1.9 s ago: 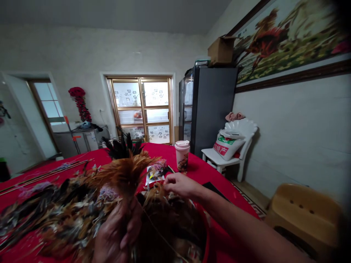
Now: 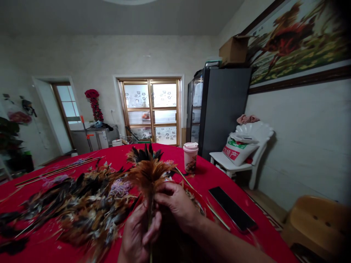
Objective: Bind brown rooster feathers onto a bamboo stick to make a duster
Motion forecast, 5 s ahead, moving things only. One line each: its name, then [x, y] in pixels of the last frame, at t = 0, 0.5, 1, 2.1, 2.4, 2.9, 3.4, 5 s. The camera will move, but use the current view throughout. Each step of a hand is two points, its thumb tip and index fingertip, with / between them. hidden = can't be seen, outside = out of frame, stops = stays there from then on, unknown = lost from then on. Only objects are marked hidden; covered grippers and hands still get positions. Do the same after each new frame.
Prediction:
brown and black feather duster on bamboo stick: [149, 179] [151, 180] [150, 180] [155, 181] [166, 187] [166, 211] [150, 178] [158, 183]
thin beige binding string: hidden hidden hidden hidden hidden hidden [158, 214] [166, 199]
right hand: [153, 198]/[154, 196] [156, 199]/[158, 198] [150, 211]/[151, 210] [171, 217]/[167, 226] [169, 214]/[167, 229] [177, 199]/[175, 209] [174, 218]/[176, 218] [173, 207]/[170, 216]

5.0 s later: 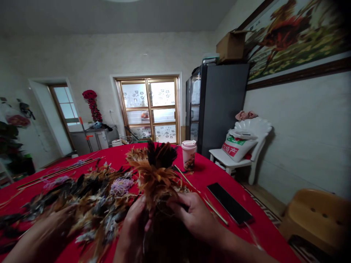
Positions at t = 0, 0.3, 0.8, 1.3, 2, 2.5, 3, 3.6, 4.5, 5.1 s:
brown and black feather duster on bamboo stick: [155, 181] [153, 179] [141, 170] [149, 175] [173, 188] [165, 182] [156, 178] [148, 175] [133, 170] [130, 170]
thin beige binding string: [163, 196] [163, 195] [163, 195] [168, 200] hidden hidden [169, 211] [170, 194] hidden hidden
left hand: [149, 199]/[150, 208] [148, 199]/[153, 206] [148, 199]/[149, 209] [154, 202]/[152, 218] [170, 214]/[175, 231] [164, 213]/[166, 241] [160, 209]/[159, 213] unknown
right hand: [170, 204]/[167, 212] [174, 200]/[170, 207] [178, 195]/[175, 201] [185, 201]/[179, 203] [172, 206]/[172, 213] [175, 209]/[168, 208] [177, 213]/[175, 226] [195, 193]/[198, 196] [185, 196]/[182, 200] [172, 215]/[169, 219]

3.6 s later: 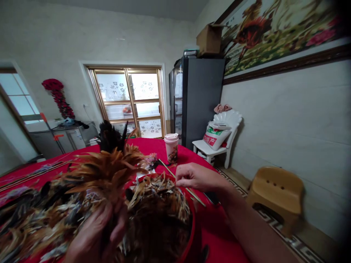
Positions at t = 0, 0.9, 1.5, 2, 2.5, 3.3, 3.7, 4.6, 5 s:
brown and black feather duster on bamboo stick: [124, 175] [105, 171] [100, 172] [99, 171] [101, 171] [103, 171] [131, 176] [142, 181] [147, 181]
small tuft of brown rooster feathers: hidden hidden hidden hidden hidden [149, 197] [156, 185] [161, 189] [159, 192]
right hand: [176, 185]/[179, 187] [167, 188]/[165, 193] [155, 209]/[152, 213] [164, 179]/[161, 176] [174, 224]/[174, 222] [161, 212]/[157, 214] [157, 199]/[151, 201] [154, 199]/[153, 200] [153, 201]/[151, 205]

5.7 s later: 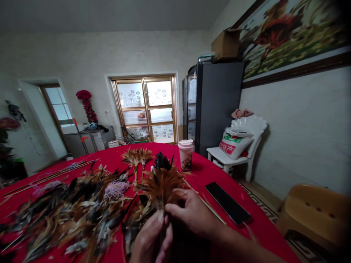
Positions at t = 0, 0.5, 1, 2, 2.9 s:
brown and black feather duster on bamboo stick: [162, 187] [156, 185] [163, 188] [155, 184] [169, 188]
left hand: [166, 215]/[169, 231] [159, 208]/[162, 228] [167, 214]/[170, 241] [158, 211]/[161, 233] [161, 217]/[163, 216]
right hand: [169, 206]/[165, 208] [171, 190]/[173, 195] [169, 201]/[167, 206] [170, 220]/[161, 221] [166, 215]/[164, 223]

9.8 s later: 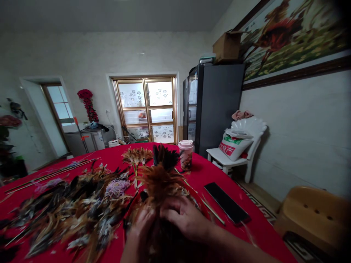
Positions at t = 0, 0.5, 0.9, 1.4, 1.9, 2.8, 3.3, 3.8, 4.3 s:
brown and black feather duster on bamboo stick: [159, 183] [154, 183] [150, 180] [142, 175] [123, 169] [129, 172] [132, 173] [131, 173] [145, 183]
thin beige binding string: hidden hidden [163, 205] [175, 211] [153, 207] hidden hidden hidden hidden
small tuft of brown rooster feathers: hidden hidden hidden hidden hidden hidden hidden [178, 195] [171, 206]
left hand: [155, 212]/[156, 206] [155, 206]/[155, 223] [149, 202]/[148, 218] [144, 203]/[142, 224] [126, 195]/[124, 207] [128, 197]/[127, 222] [131, 199]/[130, 216] [130, 200]/[130, 220] [145, 206]/[150, 216]
right hand: [163, 214]/[162, 220] [169, 187]/[169, 192] [176, 212]/[173, 217] [196, 218]/[191, 226] [182, 223]/[177, 227] [174, 215]/[166, 216] [175, 212]/[162, 187] [169, 194]/[170, 201] [167, 201]/[169, 201]

